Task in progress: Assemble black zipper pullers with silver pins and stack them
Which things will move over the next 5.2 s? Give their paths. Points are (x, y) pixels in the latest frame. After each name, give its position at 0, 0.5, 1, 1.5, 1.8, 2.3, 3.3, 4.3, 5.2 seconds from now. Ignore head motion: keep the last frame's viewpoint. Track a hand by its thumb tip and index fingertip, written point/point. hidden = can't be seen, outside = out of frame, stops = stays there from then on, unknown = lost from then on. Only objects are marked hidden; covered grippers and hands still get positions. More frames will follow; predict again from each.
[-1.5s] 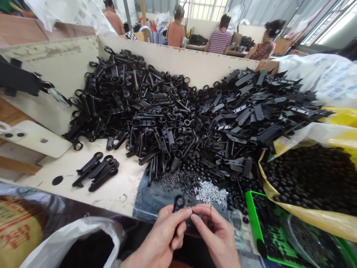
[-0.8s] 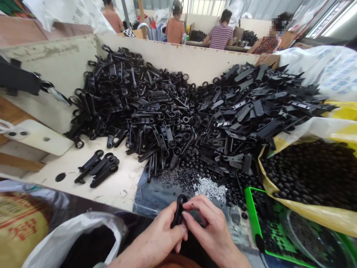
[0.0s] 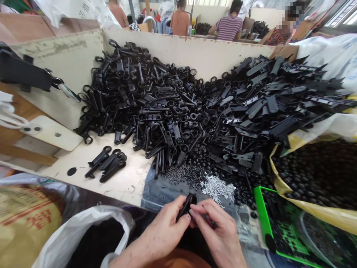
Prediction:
black ring-ended puller body: (186, 207) (188, 206) (185, 203) (185, 204) (184, 204) (183, 200) (181, 199) (181, 197) (180, 202)
thin metal pin-pushing tool: (210, 221) (210, 225) (199, 216) (191, 210) (190, 209) (189, 205) (187, 204) (186, 204) hidden
left hand: (191, 215)/(190, 203) (193, 214)/(193, 213) (191, 205)/(191, 206) (191, 205)/(190, 211) (189, 203)/(188, 212) (188, 201)/(187, 204) (189, 199)/(183, 196) (186, 197)/(183, 194) (190, 203)/(185, 200)
right hand: (195, 211)/(191, 218) (198, 214)/(191, 215) (210, 215)/(197, 202) (210, 224)/(193, 207) (205, 221)/(191, 207) (205, 220)/(195, 202) (198, 217)/(192, 206) (200, 223)/(187, 203) (187, 223)/(188, 215)

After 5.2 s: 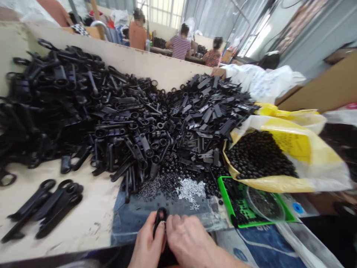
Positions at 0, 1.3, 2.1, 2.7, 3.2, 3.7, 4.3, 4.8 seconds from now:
black ring-ended puller body: (160, 220) (158, 201) (162, 204) (167, 210) (165, 217) (179, 214) (71, 229) hidden
flat black puller cover plate: hidden (169, 210) (165, 213) (166, 217) (160, 226) (173, 222) (68, 236) hidden
thin metal pin-pushing tool: hidden hidden (190, 218) hidden hidden (203, 221) (170, 216) (152, 212)
left hand: (169, 217)/(164, 215) (159, 207)/(162, 189) (165, 204)/(166, 194) (169, 216)/(170, 206) (165, 226)/(168, 214) (163, 234)/(174, 230) (72, 245)/(72, 248) (119, 213)/(122, 211)
right hand: (170, 239)/(169, 230) (176, 213)/(170, 214) (171, 217)/(166, 218) (171, 212)/(172, 208) (162, 216)/(163, 221) (169, 214)/(173, 205) (131, 232)/(130, 225) (149, 212)/(149, 211)

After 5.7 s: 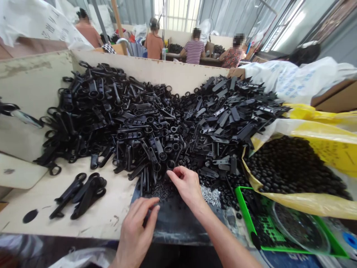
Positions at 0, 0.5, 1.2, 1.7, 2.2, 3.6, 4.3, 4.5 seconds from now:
black ring-ended puller body: hidden (161, 193) (171, 207) (174, 228) (178, 244) (162, 241) (148, 234) (155, 211)
thin metal pin-pushing tool: hidden hidden hidden hidden outside (184, 223) hidden hidden
left hand: (156, 205)/(158, 199) (164, 185)/(166, 185) (172, 210)/(178, 203) (182, 235)/(185, 224) (183, 254)/(188, 237) (165, 256)/(167, 234) (157, 236)/(156, 234) (153, 213)/(155, 213)
right hand: (169, 171)/(172, 178) (171, 168)/(170, 170) (180, 201)/(174, 202) (189, 222)/(179, 222) (195, 253)/(178, 243) (165, 227)/(160, 227) (174, 236)/(168, 221) (179, 213)/(176, 216)

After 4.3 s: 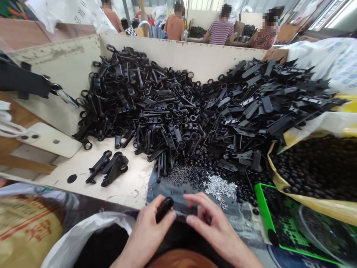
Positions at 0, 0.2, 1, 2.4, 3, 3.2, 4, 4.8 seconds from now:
black ring-ended puller body: (165, 208) (171, 192) (170, 205) (163, 192) (169, 201) (169, 204) (167, 194) (183, 201)
left hand: (173, 212)/(172, 210) (169, 193)/(170, 193) (160, 199)/(172, 197) (173, 189)/(172, 198) (179, 201)/(177, 211) (183, 208)/(179, 213) (182, 192)/(179, 200) (196, 203)/(187, 209)
right hand: (190, 215)/(184, 201) (194, 196)/(191, 198) (174, 193)/(176, 202) (179, 194)/(174, 196) (187, 208)/(181, 207) (185, 212)/(180, 211) (186, 194)/(184, 196) (200, 207)/(196, 207)

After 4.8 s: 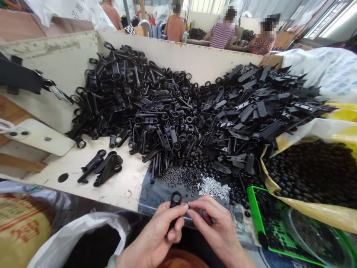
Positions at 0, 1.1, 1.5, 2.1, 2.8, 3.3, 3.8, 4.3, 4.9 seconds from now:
black ring-ended puller body: (175, 203) (175, 206) (168, 202) (168, 202) (170, 202) (169, 204) (162, 197) (169, 192) (169, 202)
thin metal pin-pushing tool: hidden (194, 227) (204, 212) hidden hidden hidden (194, 218) (217, 164) hidden
left hand: (187, 205)/(179, 211) (180, 213)/(184, 205) (174, 203)/(174, 198) (175, 202)/(174, 196) (176, 201)/(174, 198) (173, 204)/(173, 199) (170, 200)/(165, 190) (175, 189)/(172, 191) (167, 187)/(173, 190)
right hand: (191, 209)/(188, 209) (184, 213)/(176, 213) (199, 215)/(193, 204) (194, 213)/(177, 204) (193, 217)/(178, 203) (190, 228)/(177, 207) (207, 224)/(197, 219) (220, 169)/(218, 167) (188, 203)/(181, 208)

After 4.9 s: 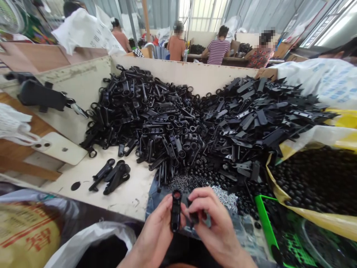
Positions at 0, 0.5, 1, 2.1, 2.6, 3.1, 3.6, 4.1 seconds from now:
black ring-ended puller body: (176, 210) (170, 206) (175, 204) (179, 207) (182, 207) (192, 217) (190, 211) (193, 220)
flat black puller cover plate: (192, 210) (181, 220) (178, 216) (175, 217) (178, 217) (182, 221) (186, 225) (189, 233)
thin metal pin-pushing tool: hidden hidden (189, 249) hidden (196, 208) hidden hidden hidden
left hand: (175, 195)/(180, 198) (176, 202)/(172, 191) (175, 199)/(178, 198) (174, 213)/(171, 192) (176, 216)/(173, 192) (182, 228)/(194, 216) (181, 225)/(187, 208) (180, 231)/(187, 210)
right hand: (195, 211)/(189, 215) (193, 222)/(180, 222) (189, 222)/(178, 216) (179, 203)/(182, 215) (177, 209)/(181, 220) (182, 223)/(181, 225) (183, 218)/(182, 221) (186, 221)/(195, 235)

